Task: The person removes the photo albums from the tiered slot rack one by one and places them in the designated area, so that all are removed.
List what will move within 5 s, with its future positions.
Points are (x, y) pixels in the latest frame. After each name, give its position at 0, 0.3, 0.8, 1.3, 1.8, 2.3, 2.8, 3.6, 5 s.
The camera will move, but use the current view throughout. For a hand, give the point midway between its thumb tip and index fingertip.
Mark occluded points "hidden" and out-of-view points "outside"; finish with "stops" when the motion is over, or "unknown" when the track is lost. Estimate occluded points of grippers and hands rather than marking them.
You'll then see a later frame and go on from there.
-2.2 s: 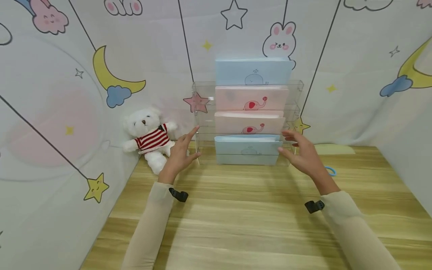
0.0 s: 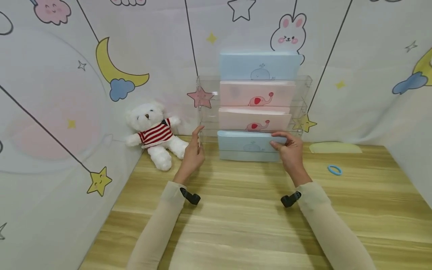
blue whale photo album: (251, 146) (254, 144) (257, 135) (256, 150) (252, 162) (243, 173) (237, 178) stops
right hand: (266, 138) (268, 134) (274, 126) (275, 132) (272, 140) (262, 150) (254, 157) (250, 161) (280, 122)

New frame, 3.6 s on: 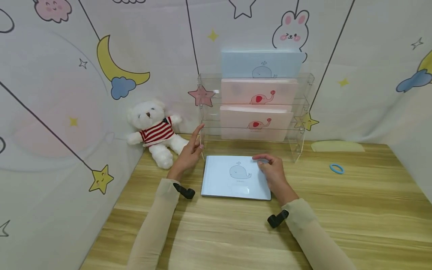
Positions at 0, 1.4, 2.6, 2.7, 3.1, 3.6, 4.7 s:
right hand: (251, 160) (282, 121) (266, 117) (266, 116) (266, 115) (266, 113) (279, 102)

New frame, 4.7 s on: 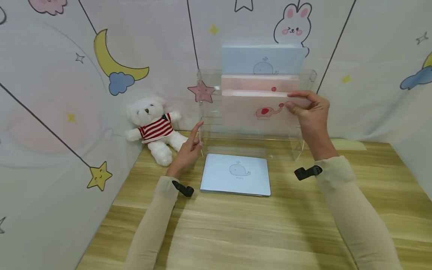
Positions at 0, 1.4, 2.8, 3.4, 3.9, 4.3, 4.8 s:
pink elephant photo album: (262, 113) (300, 147) hidden (305, 180) stops
right hand: (281, 98) (318, 130) unknown

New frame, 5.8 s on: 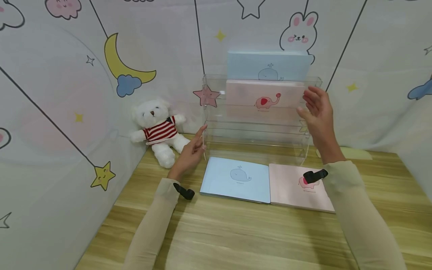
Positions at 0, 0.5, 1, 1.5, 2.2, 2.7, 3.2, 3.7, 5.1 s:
pink elephant photo album: (264, 101) (265, 102) (264, 101) (263, 101) (263, 101) (263, 101) (266, 89) (269, 83) (250, 141)
right hand: (297, 97) (291, 90) (283, 89) (278, 89) (278, 89) (279, 87) (286, 75) (292, 65) (276, 125)

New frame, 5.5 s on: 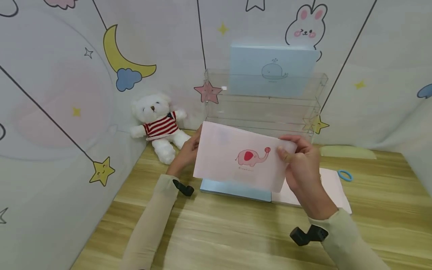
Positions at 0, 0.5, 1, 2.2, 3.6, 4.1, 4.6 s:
pink elephant photo album: (244, 156) (237, 184) (236, 207) (233, 226) stops
right hand: (271, 141) (266, 165) (259, 185) (251, 200) (268, 191) (283, 163) (301, 133)

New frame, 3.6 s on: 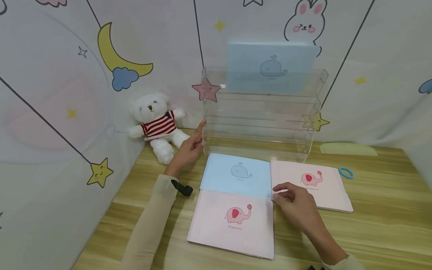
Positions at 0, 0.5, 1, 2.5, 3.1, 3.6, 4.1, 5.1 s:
right hand: (268, 190) (283, 161) (301, 131) (320, 53) (305, 50) (293, 51) (289, 54) (292, 51)

